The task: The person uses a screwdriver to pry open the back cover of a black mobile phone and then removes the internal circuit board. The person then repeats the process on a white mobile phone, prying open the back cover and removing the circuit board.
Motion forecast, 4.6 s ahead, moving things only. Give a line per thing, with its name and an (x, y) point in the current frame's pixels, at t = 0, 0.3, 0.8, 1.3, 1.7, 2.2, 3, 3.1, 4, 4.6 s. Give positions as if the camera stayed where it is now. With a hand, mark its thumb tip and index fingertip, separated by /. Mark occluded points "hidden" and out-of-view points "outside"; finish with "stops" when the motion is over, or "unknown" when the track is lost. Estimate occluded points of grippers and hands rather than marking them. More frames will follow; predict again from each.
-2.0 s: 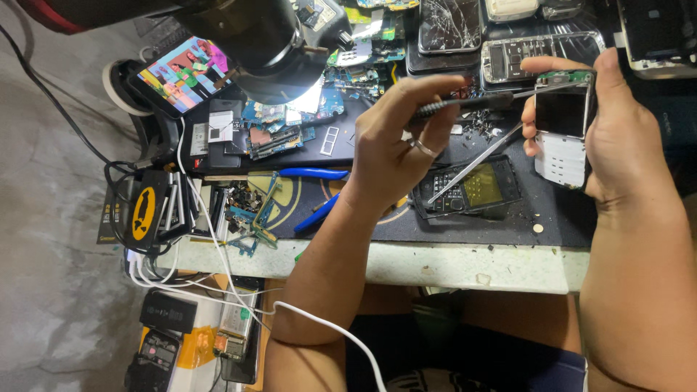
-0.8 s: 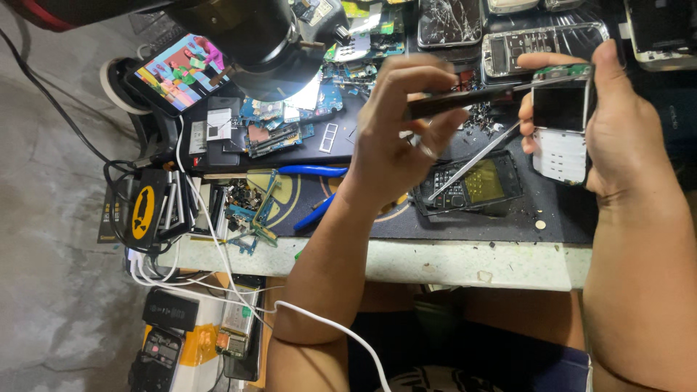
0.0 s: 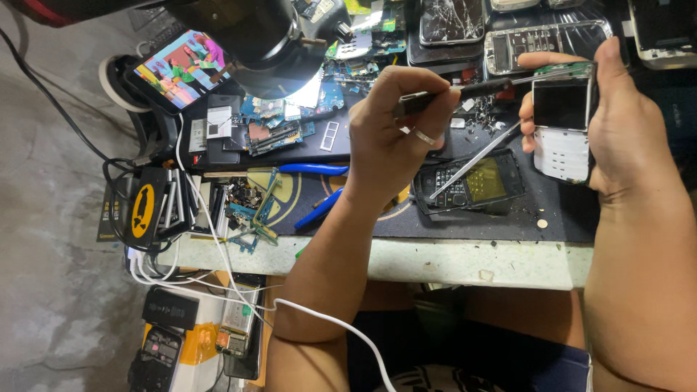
opened phone with white keypad membrane: (563, 123) (571, 121) (570, 121) (571, 120) (572, 122) (572, 121) (572, 120) (577, 122) stops
left hand: (454, 100)/(443, 91) (446, 105)/(437, 98) (454, 109)/(446, 102) (455, 108)/(446, 102) (449, 109)/(458, 92) (449, 93)/(442, 73) (452, 97)/(442, 66) (449, 96)/(442, 71) (446, 100)/(443, 80) (451, 100)/(442, 85)
right hand: (618, 37)/(527, 74) (652, 30)/(530, 70) (649, 35)/(529, 76) (644, 30)/(533, 78) (640, 33)/(535, 84) (640, 36)/(537, 85) (635, 32)/(536, 86) (642, 33)/(537, 85) (649, 34)/(541, 85) (649, 36)/(537, 85)

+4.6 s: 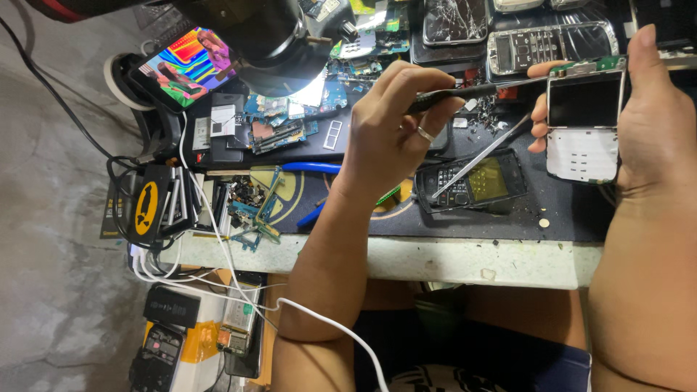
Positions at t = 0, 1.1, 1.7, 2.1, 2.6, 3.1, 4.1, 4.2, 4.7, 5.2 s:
black-handled screwdriver: (487, 89) (556, 98) (564, 95) (546, 116) (563, 144) (530, 85) (531, 103) (525, 99) (542, 94) (571, 135)
opened phone with white keypad membrane: (585, 122) (565, 130) (560, 135) (565, 131) (551, 139) (569, 131) (567, 133) (565, 133) (574, 125) (570, 126)
left hand: (457, 97)/(449, 82) (511, 115)/(521, 87) (520, 112)/(511, 90) (505, 115)/(508, 86) (528, 130)/(535, 91) (508, 103)/(501, 82) (516, 120)/(530, 97) (519, 116)/(522, 97) (526, 129)/(522, 104) (529, 136)/(517, 119)
right hand: (657, 35)/(543, 84) (628, 41)/(531, 89) (613, 52)/(584, 54) (617, 43)/(538, 83) (570, 69)/(531, 114) (628, 50)/(530, 96) (621, 52)/(538, 96) (617, 54)/(538, 96) (642, 50)/(550, 87) (638, 47)/(547, 81)

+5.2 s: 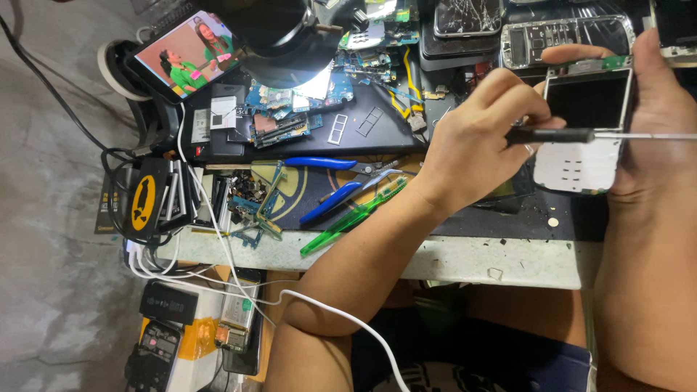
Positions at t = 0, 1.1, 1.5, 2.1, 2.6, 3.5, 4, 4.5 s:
black-handled screwdriver: (590, 135) (471, 50) (469, 45) (521, 61) (517, 63) (521, 77) (506, 88) (514, 76)
opened phone with white keypad membrane: (584, 125) (555, 105) (517, 126) (603, 73) (605, 107) (607, 112) (592, 126) (603, 123)
left hand: (545, 135)/(535, 117) (495, 90)/(493, 96) (487, 73)/(479, 66) (482, 93)/(478, 66) (470, 86)/(478, 68) (476, 110)/(501, 91) (479, 87)/(471, 79) (477, 91)/(473, 70)
right hand: (659, 45)/(562, 78) (677, 42)/(614, 51) (557, 94)/(498, 106) (696, 54)/(583, 64) outside/(582, 72) outside/(572, 70) (661, 36)/(557, 81) (691, 34)/(569, 79)

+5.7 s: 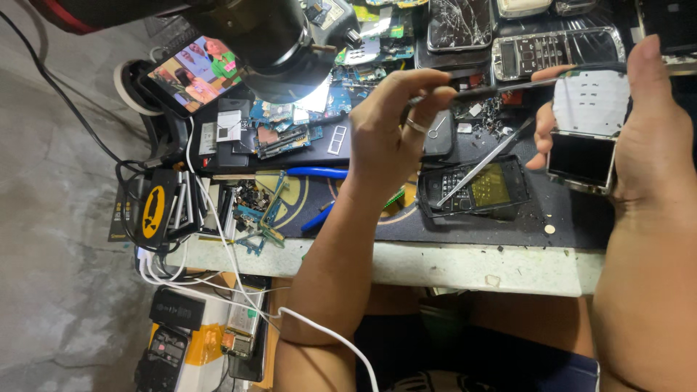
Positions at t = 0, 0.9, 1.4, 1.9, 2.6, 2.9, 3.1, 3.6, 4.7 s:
black-handled screwdriver: (490, 91) (498, 85) (510, 93) (516, 97) (515, 98) (510, 103) (504, 107) (512, 94) (520, 96)
opened phone with white keypad membrane: (587, 131) (593, 125) (585, 128) (578, 131) (576, 132) (571, 134) (571, 134) (578, 129) (583, 127)
left hand: (454, 90)/(451, 71) (458, 103)/(451, 78) (462, 107)/(452, 98) (473, 117)/(467, 97) (467, 114)/(470, 109) (469, 118)/(476, 104) (457, 107)/(456, 93) (463, 102)/(462, 78) (470, 115)/(465, 94)
right hand: (662, 41)/(549, 89) (675, 38)/(553, 88) (659, 43)/(547, 90) (644, 40)/(538, 93) (631, 49)/(540, 93) (631, 52)/(539, 90) (629, 56)/(540, 93) (644, 57)/(551, 93) (648, 46)/(555, 88)

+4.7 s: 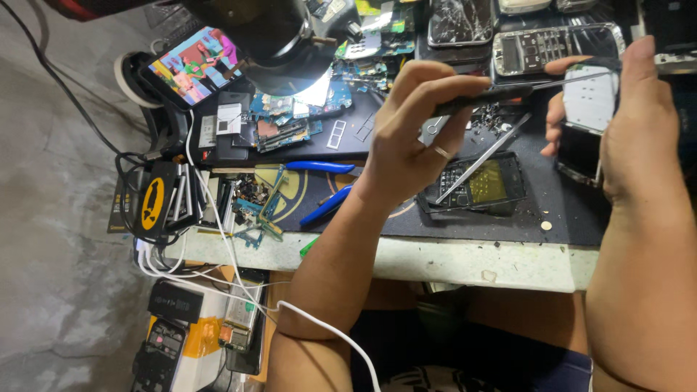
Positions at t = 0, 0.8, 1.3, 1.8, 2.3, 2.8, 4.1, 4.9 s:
black-handled screwdriver: (523, 90) (518, 89) (514, 91) (559, 49) (559, 18) (551, 21) (523, 15) (606, 42)
opened phone with white keypad membrane: (586, 123) (588, 122) (588, 121) (579, 119) (572, 117) (572, 119) (600, 112) (619, 89)
left hand: (472, 109)/(467, 88) (475, 103)/(468, 80) (474, 107)/(474, 83) (538, 112)/(499, 100) (567, 96)/(541, 68) (558, 93)/(534, 72) (519, 82)/(494, 66) (593, 146)/(548, 85)
right hand: (653, 41)/(558, 84) (658, 40)/(563, 82) (662, 37)/(559, 83) (628, 48)/(550, 81) (612, 58)/(541, 74) (628, 56)/(542, 80) outside/(569, 77) outside/(634, 50)

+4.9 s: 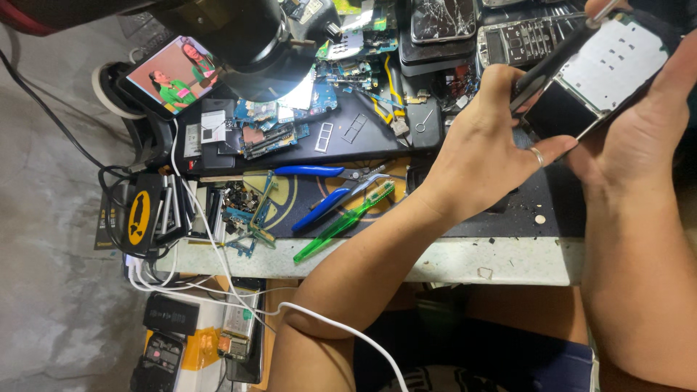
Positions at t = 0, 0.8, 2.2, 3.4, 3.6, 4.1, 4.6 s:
black-handled screwdriver: (577, 39) (593, 44) (646, 87) (504, 26) (538, 30) (512, 27) (527, 66)
opened phone with white keypad membrane: (594, 85) (596, 82) (600, 81) (525, 76) (525, 80) (535, 71) (616, 40)
left hand: (571, 144)/(523, 84) (563, 150)/(530, 82) (563, 161)/(558, 91) (515, 133)/(487, 65) (514, 134)/(495, 68) (530, 118)/(487, 67) (480, 112)/(480, 75)
right hand: (694, 77)/(606, 45) (694, 67)/(606, 51) (669, 70)/(614, 55) (514, 126)/(524, 45) (504, 126)/(518, 44) (525, 110)/(527, 54) (628, 70)/(606, 24)

